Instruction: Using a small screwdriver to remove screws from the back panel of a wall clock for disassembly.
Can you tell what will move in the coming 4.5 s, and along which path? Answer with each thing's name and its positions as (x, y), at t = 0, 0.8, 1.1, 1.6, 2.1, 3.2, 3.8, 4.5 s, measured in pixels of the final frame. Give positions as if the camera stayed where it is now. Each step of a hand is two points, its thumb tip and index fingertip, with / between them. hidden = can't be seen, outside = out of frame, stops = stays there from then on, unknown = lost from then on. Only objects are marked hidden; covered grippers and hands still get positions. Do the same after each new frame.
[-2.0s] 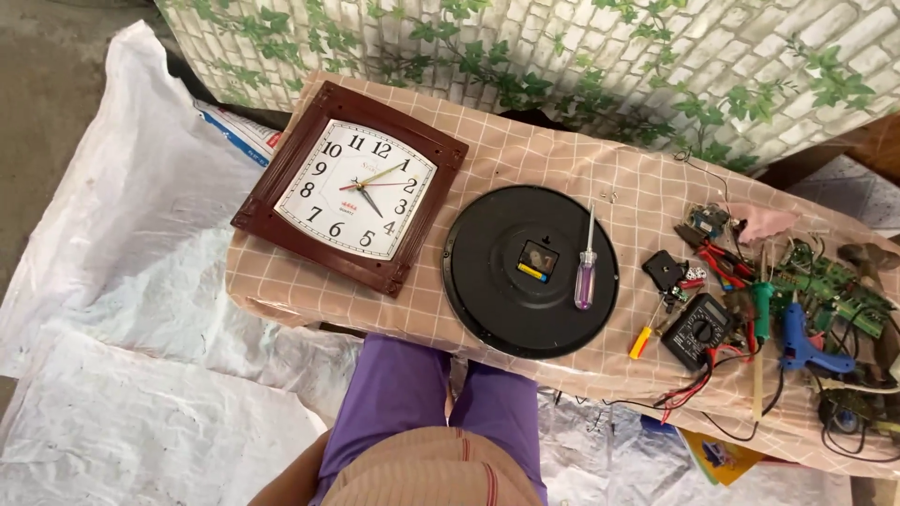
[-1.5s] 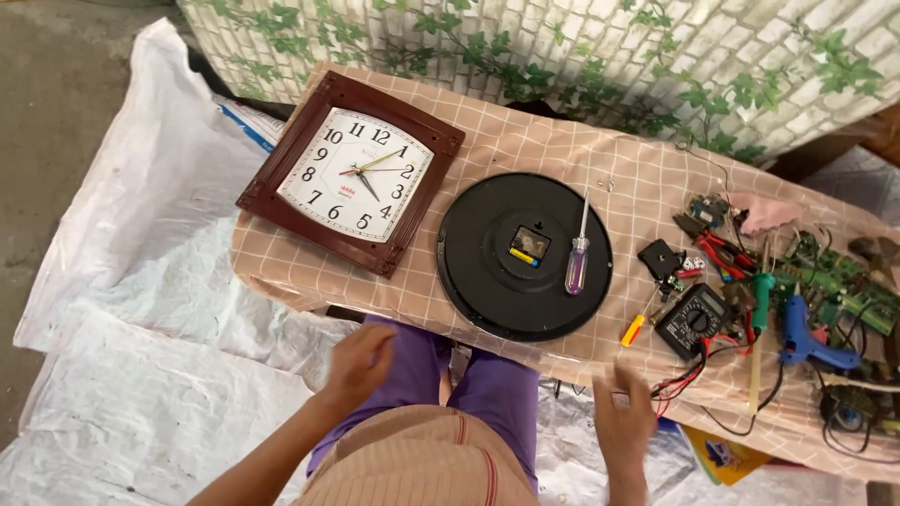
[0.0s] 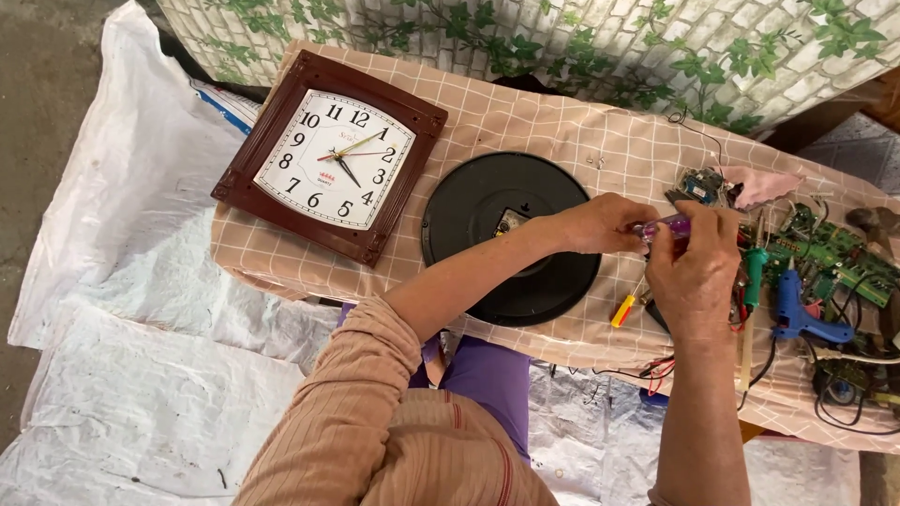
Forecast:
left hand: (636, 250)/(653, 237) (635, 248)/(651, 234) (635, 248)/(652, 233) (636, 248)/(651, 233) (637, 248)/(651, 231) (655, 249)/(656, 225) (643, 242)/(659, 227) (644, 240)/(663, 218)
right hand: (666, 233)/(680, 204) (660, 228)/(674, 202) (661, 226)/(673, 200) (661, 224)/(672, 199) (661, 227)/(672, 196) (661, 216)/(679, 200) (657, 221)/(670, 187) (661, 217)/(668, 189)

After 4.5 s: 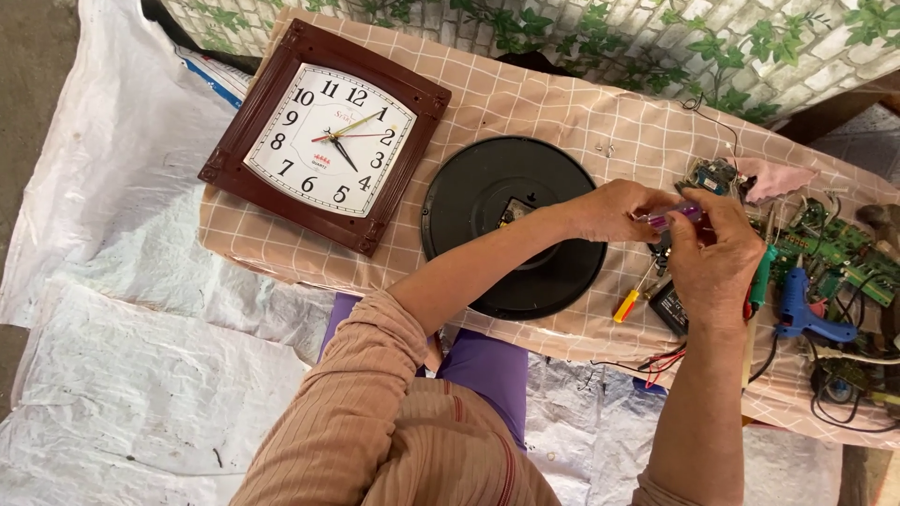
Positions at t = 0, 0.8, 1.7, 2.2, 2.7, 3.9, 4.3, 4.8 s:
purple-handled screwdriver: (667, 216) (671, 222) (671, 224) (674, 232) (665, 236) (658, 230) stops
left hand: (654, 241)/(675, 218) (660, 247)/(662, 223) (667, 249)/(680, 220) (661, 253)/(678, 231) (663, 256)/(682, 233) (655, 253)/(668, 234) (653, 251)/(668, 232) (651, 249)/(656, 234)
right hand: (676, 220)/(686, 191) (678, 217)/(693, 201) (676, 228)/(688, 205) (680, 239)/(680, 217) (681, 255)/(688, 218) (676, 243)/(680, 210) (676, 245)/(679, 206) (664, 240)/(684, 200)

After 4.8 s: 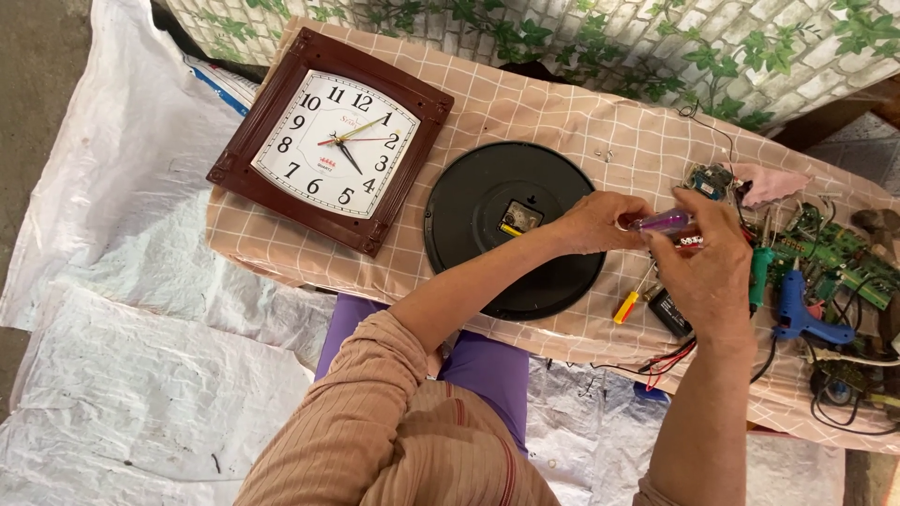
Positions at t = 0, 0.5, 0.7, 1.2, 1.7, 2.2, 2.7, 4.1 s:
purple-handled screwdriver: (655, 222) (653, 223) (650, 226) (659, 231) (663, 245) (661, 250) (666, 266) (677, 292)
left hand: (644, 246)/(649, 232) (644, 249)/(647, 230) (644, 247)/(655, 225) (653, 250)/(654, 234) (649, 257)/(657, 238) (650, 262)/(652, 241) (623, 244)/(644, 216) (610, 230)/(607, 229)
right hand: (656, 236)/(674, 196) (653, 236)/(673, 204) (655, 239)/(668, 198) (652, 238)/(676, 209) (665, 249)/(686, 228) (657, 256)/(681, 237) (656, 277)/(667, 253) (675, 301)/(687, 287)

